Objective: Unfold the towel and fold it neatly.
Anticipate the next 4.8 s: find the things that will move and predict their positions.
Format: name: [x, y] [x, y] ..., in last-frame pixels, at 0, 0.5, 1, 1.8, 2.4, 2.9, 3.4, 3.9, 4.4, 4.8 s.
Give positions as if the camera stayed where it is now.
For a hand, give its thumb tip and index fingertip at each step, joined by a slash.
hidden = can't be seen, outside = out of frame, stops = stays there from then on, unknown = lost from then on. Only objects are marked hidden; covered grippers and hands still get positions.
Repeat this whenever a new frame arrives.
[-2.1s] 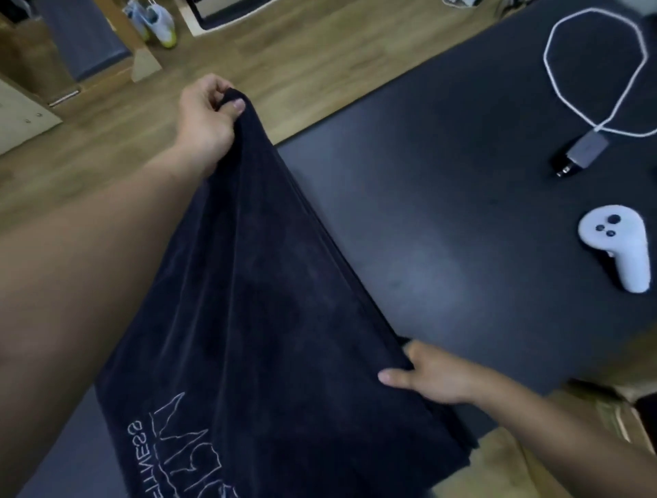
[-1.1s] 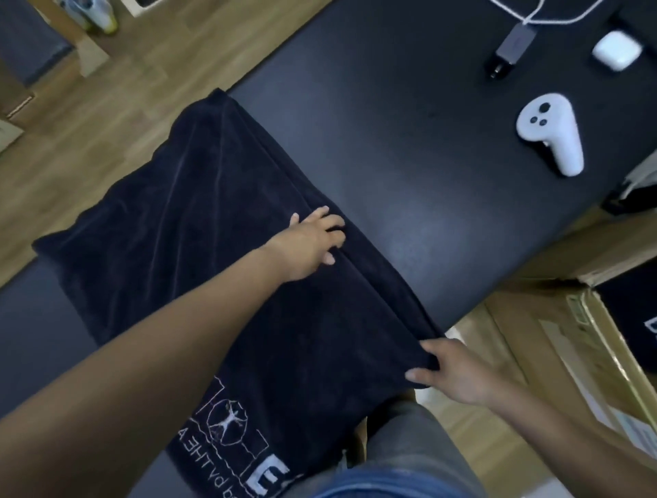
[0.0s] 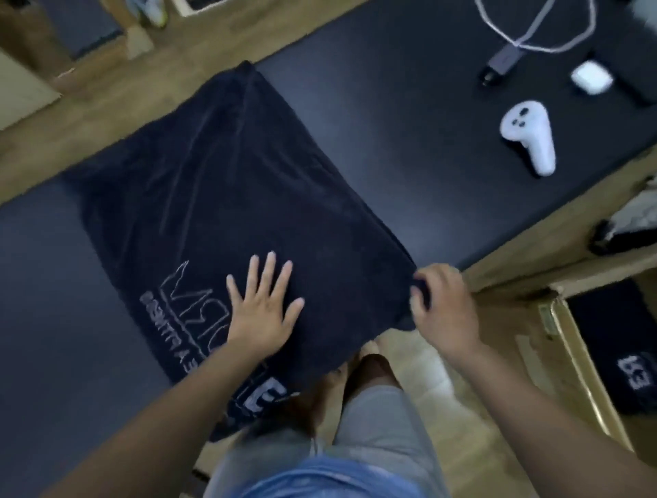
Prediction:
navy towel with white logo: [251, 236] [258, 272] [244, 271] [247, 240] [239, 221] [231, 213] [248, 217] [243, 215] stops
left hand: [300, 296]/[285, 262] [227, 392]/[188, 379] [234, 336]/[201, 315] [186, 230]/[149, 219] [111, 179]/[90, 175] [73, 161]/[49, 156] [128, 161]/[133, 145] [139, 183]/[134, 179] [106, 175]/[83, 169] [105, 173]/[94, 180]
right hand: [417, 285]/[416, 274] [407, 339]/[386, 290] [346, 276]/[349, 240] [320, 159]/[333, 162] [235, 116]/[239, 92] [260, 84]/[266, 72] [260, 85]/[269, 75] [259, 86]/[269, 77] [258, 85]/[270, 77] [255, 68]/[264, 55]

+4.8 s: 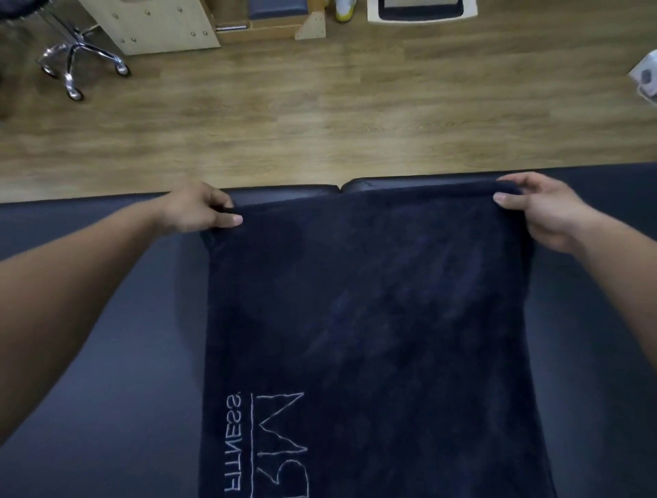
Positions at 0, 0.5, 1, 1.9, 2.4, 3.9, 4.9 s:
navy towel with white logo: [370, 365] [369, 359] [372, 341] [370, 371] [365, 407] [385, 458] outside
left hand: [242, 221]/[229, 225] [240, 233]/[238, 232] [267, 192]/[240, 166] [351, 400]/[347, 353] [292, 425]/[269, 371] outside outside
right hand: [481, 198]/[496, 182] [485, 217]/[494, 221] [463, 185]/[481, 153] [364, 390]/[357, 347] [401, 422]/[410, 370] outside outside

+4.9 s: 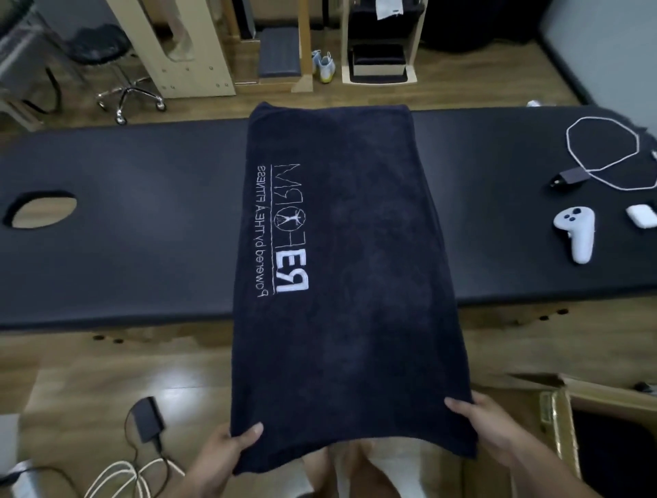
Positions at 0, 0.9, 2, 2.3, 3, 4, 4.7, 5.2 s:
navy towel with white logo: [347, 267] [334, 231] [339, 235] [336, 204] [341, 191] [340, 211] [327, 168] [330, 173]
left hand: [269, 433]/[267, 423] [212, 261]/[218, 262] [238, 346]/[240, 340] [217, 231]/[228, 232] [249, 219]/[246, 217] [249, 272]/[251, 273] [243, 163]/[231, 164] [247, 182]/[241, 179]
right hand: [443, 401]/[439, 396] [464, 256]/[461, 252] [448, 325]/[454, 326] [480, 231]/[465, 225] [432, 215]/[435, 222] [430, 265]/[437, 255] [402, 158]/[411, 146] [414, 169]/[419, 151]

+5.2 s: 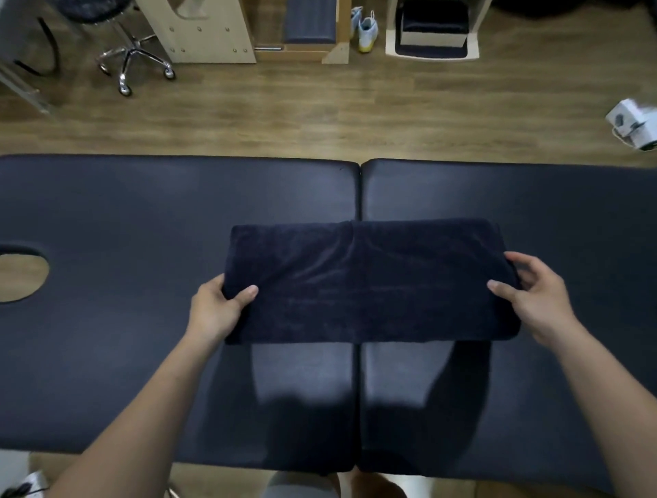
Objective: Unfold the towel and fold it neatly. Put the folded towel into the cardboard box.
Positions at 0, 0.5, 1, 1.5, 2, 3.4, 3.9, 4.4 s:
navy towel with white logo: [368, 282] [361, 286] [363, 285] [364, 286] [359, 290] outside outside outside
left hand: [255, 287]/[248, 279] [290, 222]/[288, 230] [329, 279]/[326, 251] [347, 289]/[345, 257] [243, 292]/[223, 279] outside outside outside
right hand: [487, 287]/[498, 258] [420, 225]/[423, 234] [372, 264]/[372, 241] [348, 291]/[355, 258] [467, 273]/[495, 252] outside outside outside

